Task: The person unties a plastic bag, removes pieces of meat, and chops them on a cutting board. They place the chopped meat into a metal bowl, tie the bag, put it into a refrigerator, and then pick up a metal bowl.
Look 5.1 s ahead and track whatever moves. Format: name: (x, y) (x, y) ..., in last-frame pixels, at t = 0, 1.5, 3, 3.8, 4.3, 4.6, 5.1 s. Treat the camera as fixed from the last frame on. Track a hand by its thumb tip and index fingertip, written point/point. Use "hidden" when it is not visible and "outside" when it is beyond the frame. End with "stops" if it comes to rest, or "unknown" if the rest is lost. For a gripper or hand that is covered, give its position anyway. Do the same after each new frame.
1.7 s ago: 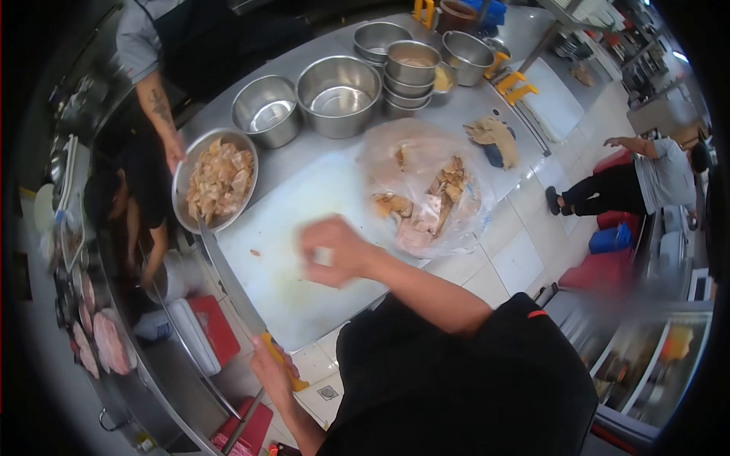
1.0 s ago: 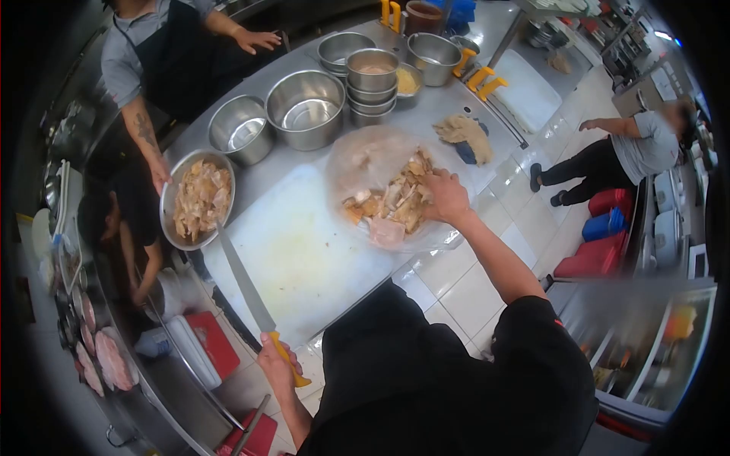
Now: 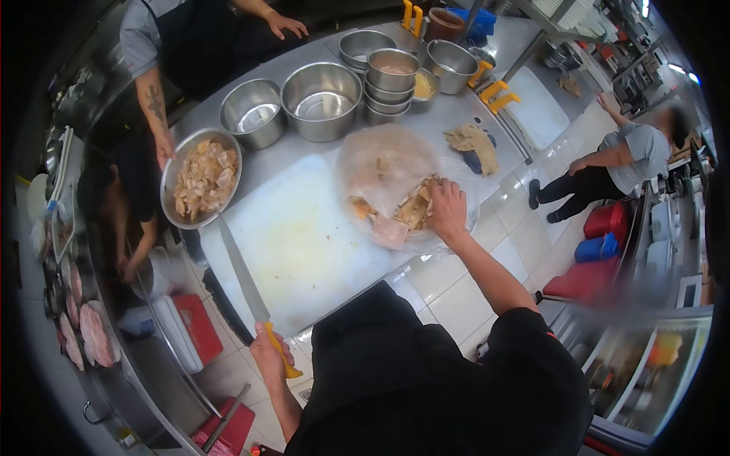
yellow-handled knife: (252, 296) (247, 302) (252, 251) (287, 287) (255, 317) (295, 322) (273, 290)
handful of meat pieces: (417, 209) (428, 213) (259, 272) (259, 272) (254, 274) (246, 271) (216, 242)
left hand: (253, 320)/(277, 337) (250, 326)/(278, 341) (274, 315)/(291, 328) (282, 309)/(303, 330) (257, 340)/(286, 356) (288, 344)/(318, 354) (264, 307)/(295, 327)
right hand: (432, 213)/(434, 184) (432, 211)/(432, 199) (303, 238)/(302, 223) (223, 251)/(207, 230) (297, 291)/(250, 258) (264, 298)/(249, 253) (234, 249)/(230, 228)

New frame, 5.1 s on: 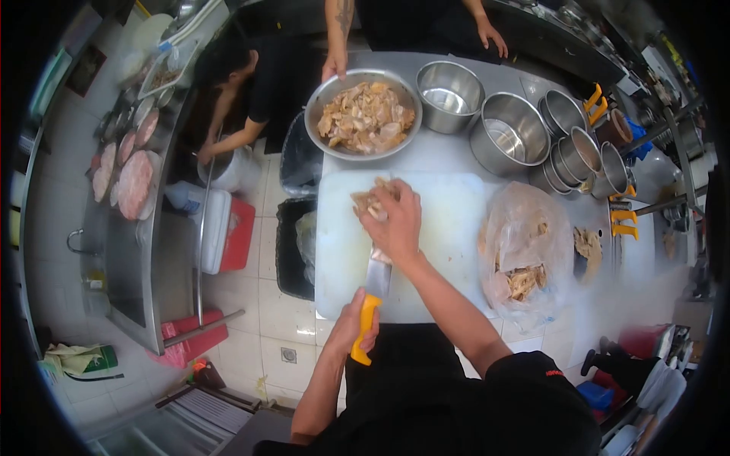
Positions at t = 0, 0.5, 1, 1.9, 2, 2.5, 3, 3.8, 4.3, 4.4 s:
yellow-handled knife: (378, 274) (345, 202) (344, 260) (389, 289) (391, 286) (405, 292) (384, 295) (371, 297) (373, 291) (364, 290)
clear plastic bag of meat: (525, 253) (525, 253) (526, 249) (504, 241) (511, 241) (513, 244) (519, 248) (530, 250) stops
handful of meat pieces: (374, 202) (360, 113) hidden hidden hidden hidden hidden hidden hidden hidden
handful of meat pieces: hidden hidden hidden hidden hidden hidden hidden (497, 274) (491, 269) (520, 269)
left hand: (359, 284)/(374, 319) (320, 218)/(345, 245) (312, 285)/(333, 320) (363, 305)/(383, 336) (367, 304)/(386, 335) (381, 305)/(392, 339) (365, 311)/(377, 341) (354, 309)/(370, 337) (355, 303)/(370, 332) (345, 306)/(362, 333)
right hand: (365, 212)/(375, 190) (345, 86)/(349, 78) (523, 277)/(523, 278) (518, 229)/(532, 199) (523, 227)/(535, 202) (526, 220)/(534, 197) (525, 238)/(533, 214) (499, 286)/(514, 257) (492, 290)/(505, 260) (514, 277)/(535, 252)

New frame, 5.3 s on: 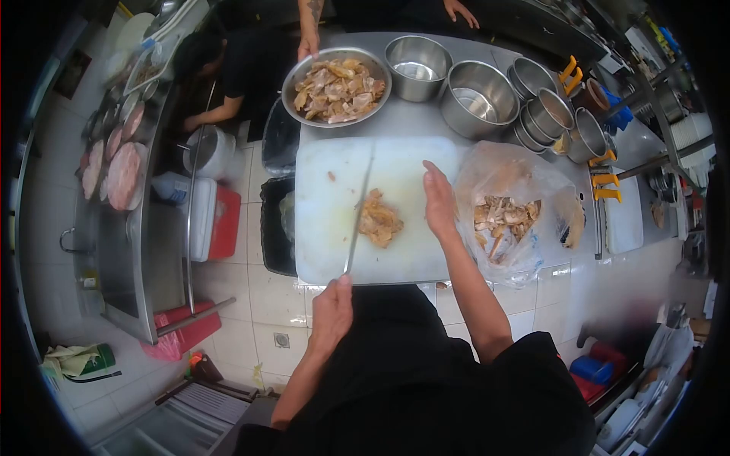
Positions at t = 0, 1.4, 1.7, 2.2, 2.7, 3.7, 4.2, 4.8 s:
yellow-handled knife: (356, 230) (351, 231) (364, 238) (364, 248) (365, 246) (324, 255) (345, 263) (305, 203)
handful of meat pieces: (380, 220) (380, 220) (376, 212) (373, 214) (373, 211) (360, 209) (360, 201) (336, 80)
left hand: (343, 275)/(345, 291) (333, 252)/(341, 286) (348, 276)/(351, 303) (350, 281)/(345, 302) (351, 276)/(346, 301) (308, 272)/(321, 304) (327, 268)/(338, 303) (284, 224)/(304, 262)
right hand: (423, 174)/(425, 158) (417, 210)/(421, 190) (393, 210)/(392, 183) (385, 218)/(393, 198) (388, 212)/(395, 194) (349, 234)/(370, 181) (345, 198)/(346, 178) (328, 79)/(331, 72)

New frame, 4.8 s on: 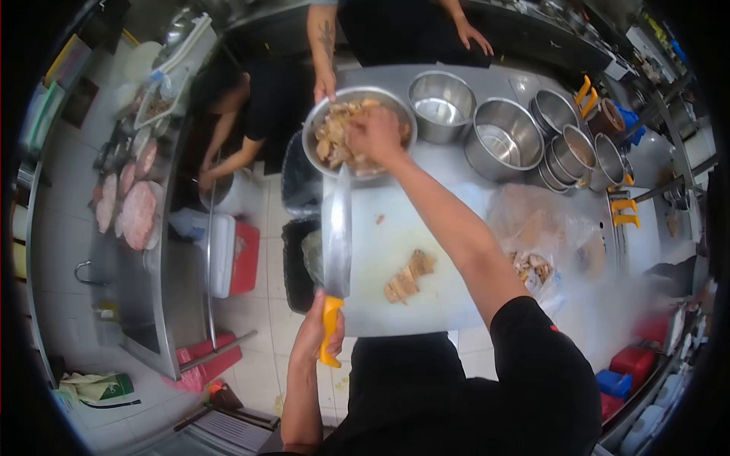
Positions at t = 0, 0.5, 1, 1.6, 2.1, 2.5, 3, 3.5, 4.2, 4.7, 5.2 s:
yellow-handled knife: (336, 264) (388, 328) (366, 249) (345, 285) (394, 279) (395, 325) (395, 296) (403, 320) (387, 294) stops
clear plastic bag of meat: (538, 242) (538, 242) (538, 242) (533, 248) (528, 244) (527, 246) (523, 242) (534, 242) (529, 252) stops
handful of meat pieces: hidden hidden hidden hidden hidden hidden hidden hidden (559, 266) (560, 277) (575, 284)
left hand: (316, 286)/(338, 322) (366, 340)/(376, 370) (345, 258)/(368, 295) (340, 322)/(335, 339) (382, 317)/(364, 328) (380, 346)/(364, 361) (377, 326)/(372, 348) (375, 343)/(368, 367) (371, 308)/(372, 337) (372, 307)/(374, 335) (368, 312)/(374, 338)
right hand: (351, 127)/(353, 118) (382, 286)/(403, 252) (353, 147)/(365, 130) (512, 290)/(517, 290) (491, 250)/(505, 244) (494, 240)/(501, 247) (490, 245)/(487, 240) (510, 210)/(513, 200) (546, 262)/(549, 254) (555, 277)/(564, 271) (574, 283)/(581, 270)

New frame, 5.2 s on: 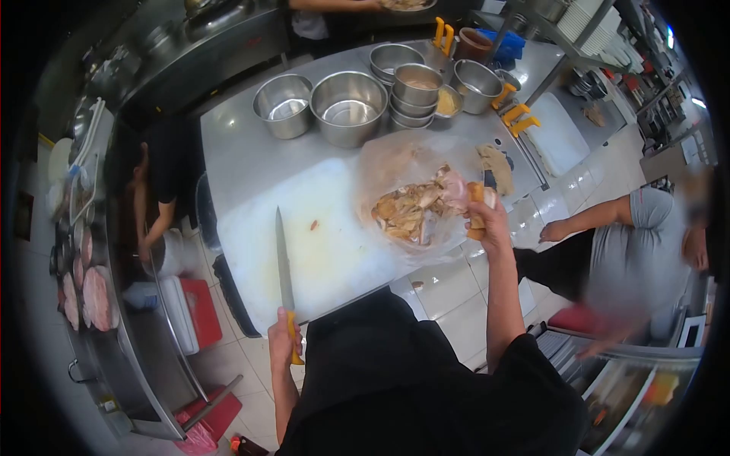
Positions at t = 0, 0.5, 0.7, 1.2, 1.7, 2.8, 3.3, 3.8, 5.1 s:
yellow-handled knife: (285, 285) (268, 293) (264, 284) (307, 275) (290, 281) (315, 280) (293, 273) (279, 292) (279, 295)
handful of meat pieces: (469, 203) (306, 249) (305, 256) (305, 260) (318, 256) (303, 256) (303, 256) (290, 259) (279, 245)
left hand: (278, 305)/(296, 328) (264, 313)/(286, 332) (266, 313)/(286, 332) (303, 300)/(311, 318) (287, 306)/(301, 327) (313, 303)/(319, 322) (280, 297)/(302, 323) (265, 317)/(291, 339) (264, 316)/(284, 343)
right hand: (468, 202)/(475, 188) (311, 247)/(311, 225) (313, 262)/(317, 232) (327, 237)/(331, 215) (334, 263)/(341, 232) (250, 208)/(246, 174) (317, 221)/(320, 192) (303, 250)/(303, 224) (270, 246)/(274, 233)

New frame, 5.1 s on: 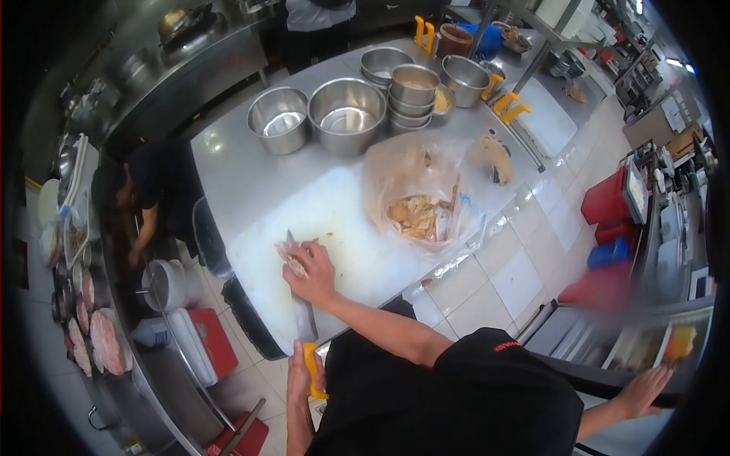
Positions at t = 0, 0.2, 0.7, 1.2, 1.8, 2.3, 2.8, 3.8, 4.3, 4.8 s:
yellow-handled knife: (303, 313) (309, 306) (333, 294) (327, 330) (357, 286) (282, 261) stops
clear plastic bag of meat: (422, 194) (422, 194) (422, 194) (422, 194) (422, 194) (416, 197) (438, 184) (468, 172) (344, 279) (341, 270)
handful of meat pieces: (297, 262) (310, 244) (437, 177) hidden hidden hidden hidden hidden hidden hidden
left hand: (292, 337)/(317, 361) (294, 337)/(317, 366) (315, 327)/(332, 357) (309, 349)/(330, 374) (341, 322)/(343, 345) (331, 255)/(311, 245) (403, 193)/(397, 180) (434, 26)/(421, 27) (340, 172)/(304, 126) (310, 336)/(325, 346)
right hand: (288, 265)/(291, 251) (301, 249)/(310, 233) (429, 188)/(445, 179) (302, 284)/(306, 266) (426, 184)/(431, 180) (468, 241)/(474, 240) (528, 195)/(519, 195) (565, 161)/(551, 166) (372, 167)/(403, 181) (366, 173)/(372, 174)

